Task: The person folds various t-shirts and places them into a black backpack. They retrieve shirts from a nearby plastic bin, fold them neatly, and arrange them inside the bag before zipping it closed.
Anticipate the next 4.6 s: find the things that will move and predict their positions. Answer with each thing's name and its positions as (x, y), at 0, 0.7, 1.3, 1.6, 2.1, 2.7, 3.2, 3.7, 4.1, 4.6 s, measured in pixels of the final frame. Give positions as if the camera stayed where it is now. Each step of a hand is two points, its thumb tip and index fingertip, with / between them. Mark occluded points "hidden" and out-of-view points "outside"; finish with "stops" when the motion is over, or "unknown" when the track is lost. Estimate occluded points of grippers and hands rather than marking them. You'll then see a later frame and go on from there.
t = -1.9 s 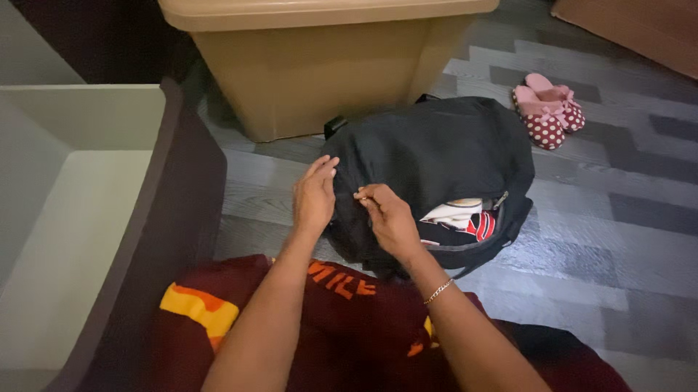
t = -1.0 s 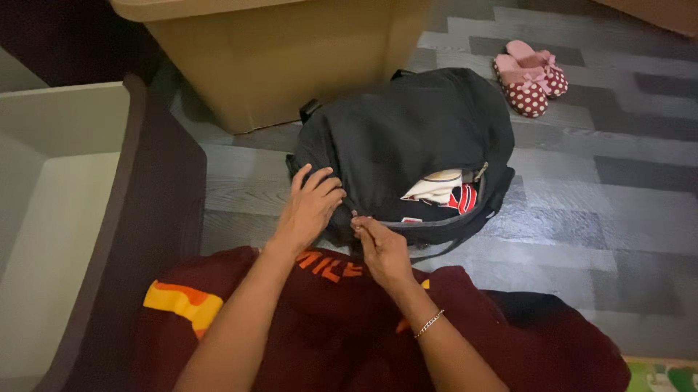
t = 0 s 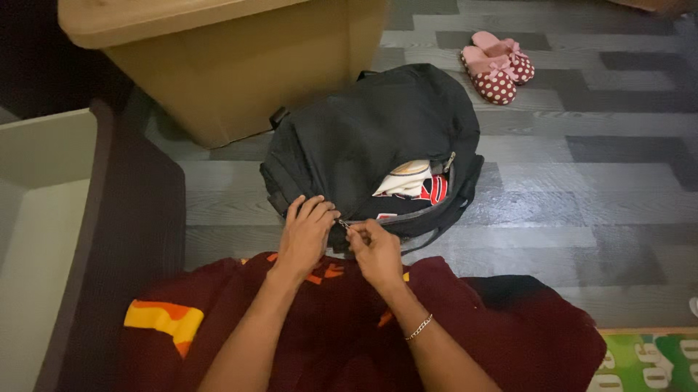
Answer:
left hand: (330, 222)/(336, 212) (331, 220)/(334, 213) (343, 221)/(347, 205) (340, 221)/(347, 207) (340, 222)/(348, 208) (352, 218)/(355, 204) (400, 162)/(399, 143) (400, 174)/(400, 175) stops
right hand: (352, 233)/(351, 231) (367, 223)/(371, 223) (360, 229)/(364, 228) (359, 222)/(360, 221) (373, 210)/(374, 211) (388, 200)/(391, 202) (397, 196)/(399, 174) (384, 199)/(390, 179) (374, 205)/(384, 195) (383, 207)/(385, 187)

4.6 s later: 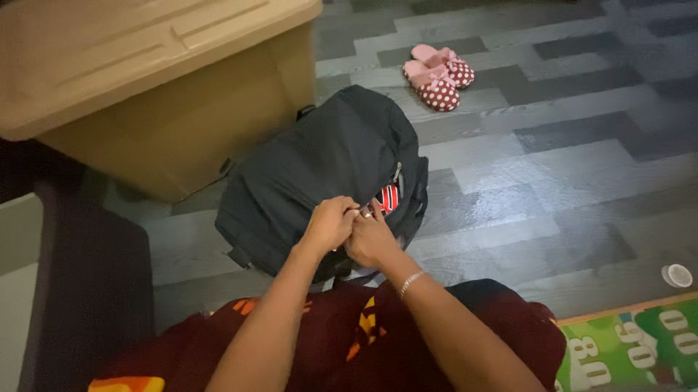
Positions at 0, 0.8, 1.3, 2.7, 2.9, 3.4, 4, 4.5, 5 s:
left hand: (354, 209)/(355, 207) (351, 221)/(352, 209) (332, 252)/(325, 231) (328, 249)/(328, 250) (328, 249)/(329, 252) (331, 250)/(332, 251) (333, 250)/(332, 251) (333, 251)/(331, 254) (379, 207)/(366, 178)
right hand: (345, 238)/(345, 217) (348, 247)/(349, 241) (342, 248)/(345, 243) (345, 237)/(347, 232) (348, 234)/(351, 230) (361, 223)/(365, 218) (378, 203)/(380, 201) (384, 193)/(386, 190) (386, 192)/(387, 189)

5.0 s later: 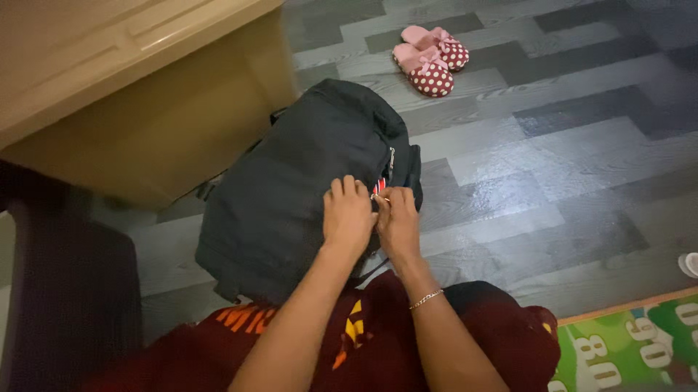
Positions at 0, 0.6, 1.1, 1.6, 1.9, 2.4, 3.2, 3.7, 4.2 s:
left hand: (373, 214)/(358, 183) (374, 205)/(366, 186) (373, 204)/(371, 197) (372, 206)/(370, 203) (370, 207)/(368, 203) (370, 206)/(369, 203) (370, 204)/(369, 200) (289, 240)/(221, 236) (255, 235)/(196, 233)
right hand: (379, 197)/(381, 194) (383, 197)/(384, 195) (382, 201)/(382, 198) (394, 187)/(393, 186) (404, 167)/(404, 165) (406, 146)/(406, 143) (367, 117)/(366, 109) (392, 124)/(415, 116) (397, 152)/(412, 156)

